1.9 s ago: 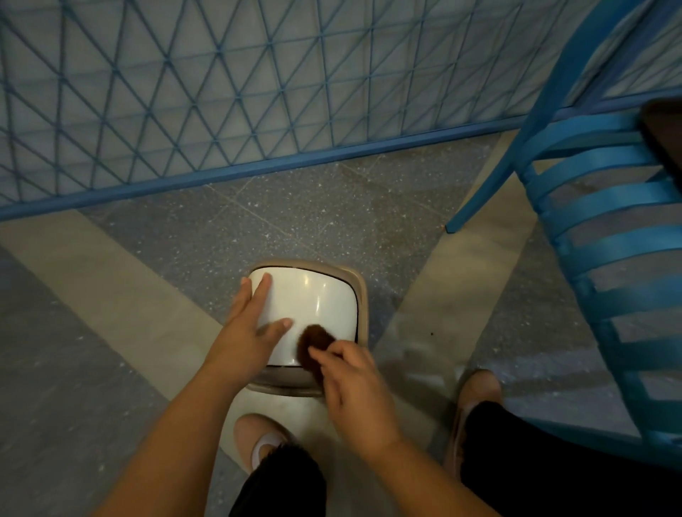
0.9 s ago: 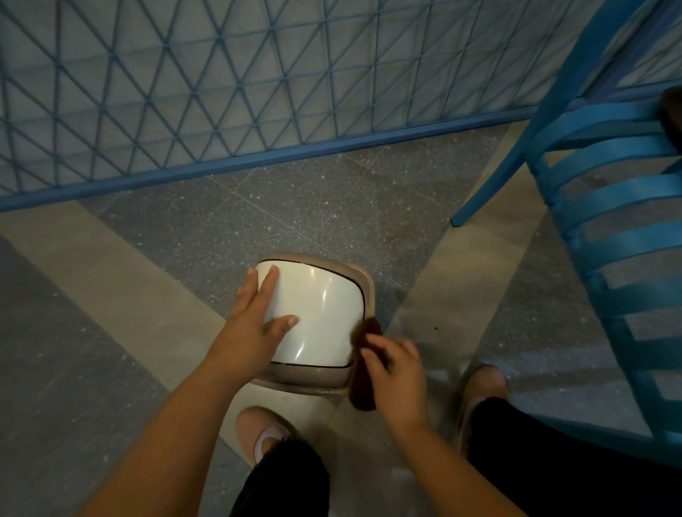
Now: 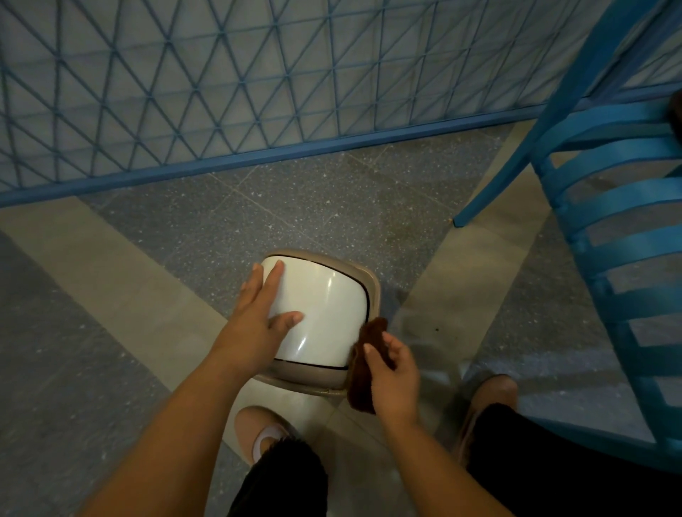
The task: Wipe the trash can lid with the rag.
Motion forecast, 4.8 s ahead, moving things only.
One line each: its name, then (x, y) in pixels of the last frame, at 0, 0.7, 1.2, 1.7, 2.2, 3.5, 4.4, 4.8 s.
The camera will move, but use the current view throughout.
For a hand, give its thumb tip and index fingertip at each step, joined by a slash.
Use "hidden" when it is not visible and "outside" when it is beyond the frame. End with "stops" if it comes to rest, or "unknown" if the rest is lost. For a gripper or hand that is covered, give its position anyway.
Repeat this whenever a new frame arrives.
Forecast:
small brown trash can with white swing lid: (315, 320) (313, 319) (312, 322) (310, 313) (313, 305) (313, 290) (313, 281) (314, 280)
dark brown rag: (367, 362) (370, 356) (362, 369) (368, 355) (376, 359) (369, 345) (356, 345) (355, 327)
left hand: (298, 309)/(277, 257) (303, 333)/(280, 270) (302, 333)/(277, 269) (307, 322)/(274, 266) (315, 306)/(273, 259) (338, 321)/(269, 263) (340, 312)/(272, 258) (327, 296)/(275, 258)
right hand: (366, 347)/(378, 335) (374, 345)/(367, 330) (364, 362)/(352, 348) (375, 348)/(368, 330) (383, 350)/(379, 333) (378, 331)/(376, 314) (367, 333)/(364, 315) (374, 305)/(378, 285)

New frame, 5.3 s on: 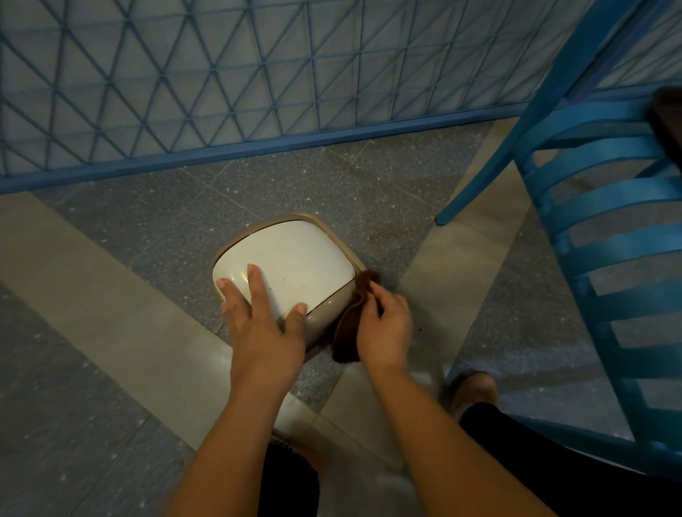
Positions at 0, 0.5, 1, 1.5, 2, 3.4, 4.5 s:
dark brown rag: (351, 319) (358, 308) (356, 298) (339, 353) (346, 336) (329, 297) (349, 304)
left hand: (299, 301)/(250, 261) (301, 300)/(251, 261) (310, 308)/(262, 270) (321, 323)/(267, 265) (319, 319)/(269, 265) stops
right hand: (372, 293)/(371, 276) (377, 287)/(373, 269) (365, 279)/(362, 263) (347, 344)/(337, 320) (356, 317)/(348, 299) (330, 287)/(323, 269) (355, 291)/(352, 267)

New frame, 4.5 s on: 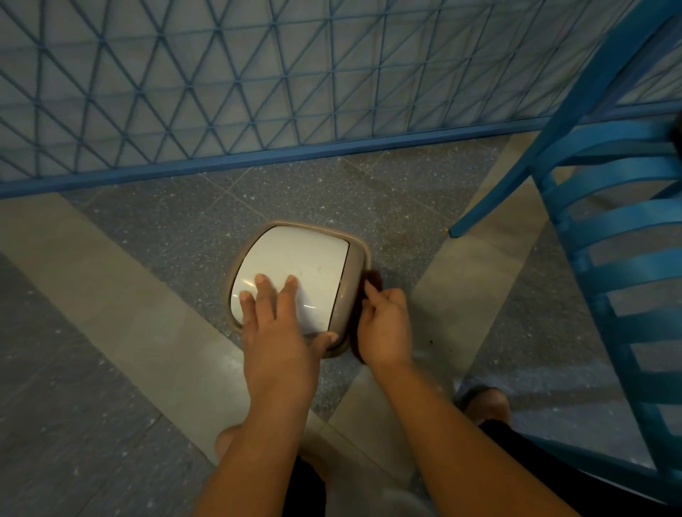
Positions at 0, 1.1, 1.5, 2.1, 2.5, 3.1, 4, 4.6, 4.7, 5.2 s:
dark brown rag: (362, 313) (340, 284) (310, 252) (329, 251) (354, 284) (362, 254) (365, 279) (355, 319) (359, 310) (336, 339)
left hand: (330, 328)/(286, 272) (324, 309)/(242, 264) (323, 309)/(241, 265) (324, 309)/(243, 263) (325, 310)/(250, 261) (307, 319)/(266, 269) (314, 315)/(289, 265) (311, 315)/(294, 263) (313, 315)/(296, 263) (307, 308)/(297, 264)
right hand: (369, 300)/(367, 276) (341, 277)/(338, 262) (316, 242)/(305, 240) (339, 249)/(328, 240) (355, 278)/(351, 257) (368, 253)/(367, 233) (364, 277)/(361, 260) (359, 306)/(360, 294) (365, 294)/(366, 282) (339, 327)/(338, 318)

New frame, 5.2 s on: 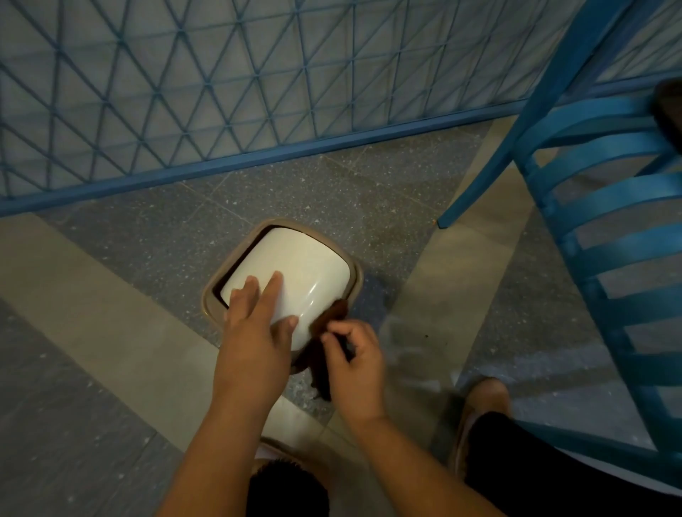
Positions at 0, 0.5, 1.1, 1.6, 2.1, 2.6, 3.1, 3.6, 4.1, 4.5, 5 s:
small brown trash can with white swing lid: (282, 295) (281, 294) (281, 293) (283, 292) (283, 292) (274, 294) (270, 290) (262, 287) (266, 285) (265, 287) (264, 291)
dark brown rag: (323, 345) (314, 367) (355, 356) (342, 331) (341, 329) (358, 331) (354, 314) (339, 308) (345, 276) (310, 378) (330, 353)
left hand: (290, 316)/(276, 270) (272, 304)/(279, 269) (295, 315)/(278, 269) (297, 316)/(281, 269) (297, 315)/(280, 267) (290, 328)/(267, 270) (292, 323)/(272, 267) (267, 320)/(257, 259) (295, 320)/(267, 264) (297, 319)/(265, 265) (309, 311)/(264, 267)
right hand: (326, 333)/(323, 323) (317, 360)/(311, 355) (359, 339)/(360, 319) (347, 323)/(344, 306) (349, 324)/(342, 310) (368, 312)/(361, 295) (360, 301)/(350, 286) (331, 320)/(326, 321) (353, 285)/(341, 261) (314, 379)/(303, 368) (339, 333)/(334, 310)

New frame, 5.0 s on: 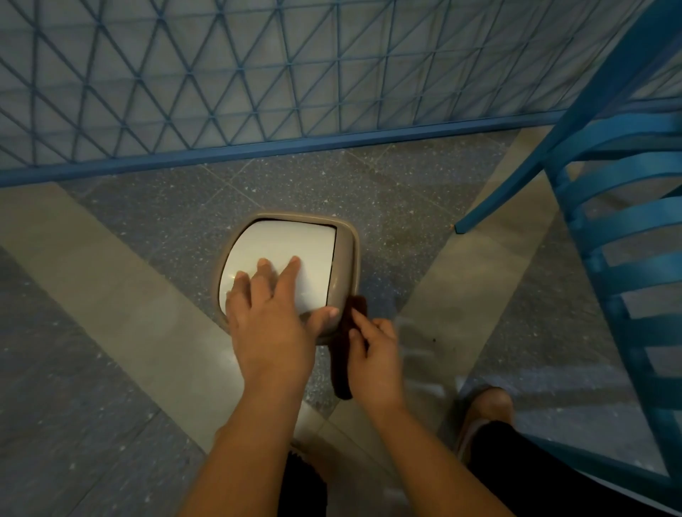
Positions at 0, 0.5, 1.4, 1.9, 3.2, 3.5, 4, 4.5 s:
small brown trash can with white swing lid: (287, 278) (285, 276) (277, 289) (285, 284) stops
dark brown rag: (344, 346) (334, 353) (341, 348) (347, 340) (332, 321) (353, 290) (357, 278) (362, 337)
left hand: (329, 302)/(289, 254) (331, 300)/(288, 255) (291, 318)/(265, 259) (310, 300)/(273, 251) (313, 298)/(279, 247) (314, 299)/(279, 246) (314, 299)/(280, 247) (313, 308)/(272, 247)
right hand: (354, 327)/(351, 304) (345, 336)/(345, 309) (351, 330)/(340, 304) (355, 323)/(345, 308) (340, 306)/(335, 284) (360, 274)/(359, 257) (361, 272)/(355, 260) (373, 320)/(366, 296)

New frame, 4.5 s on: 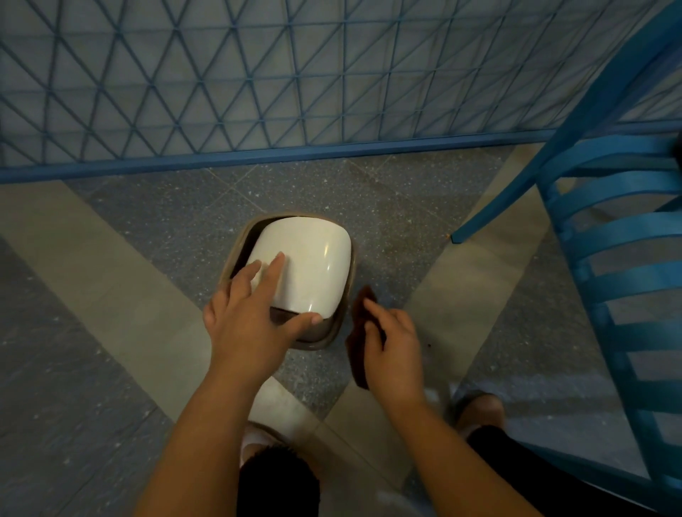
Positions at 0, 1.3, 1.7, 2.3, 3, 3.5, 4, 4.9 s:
dark brown rag: (360, 337) (347, 285) (357, 332) (340, 341) (360, 308) (349, 337) (362, 311) (365, 283)
left hand: (315, 307)/(278, 248) (297, 308)/(283, 259) (314, 307)/(260, 241) (278, 319)/(244, 283) (316, 316)/(304, 256) (306, 308)/(306, 255) (303, 309)/(308, 255) (314, 301)/(311, 258)
right hand: (371, 321)/(365, 297) (355, 266)/(352, 245) (367, 316)/(361, 295) (352, 325)/(351, 298) (371, 294)/(361, 271) (363, 325)/(350, 300) (376, 293)/(373, 275) (338, 249)/(340, 254)

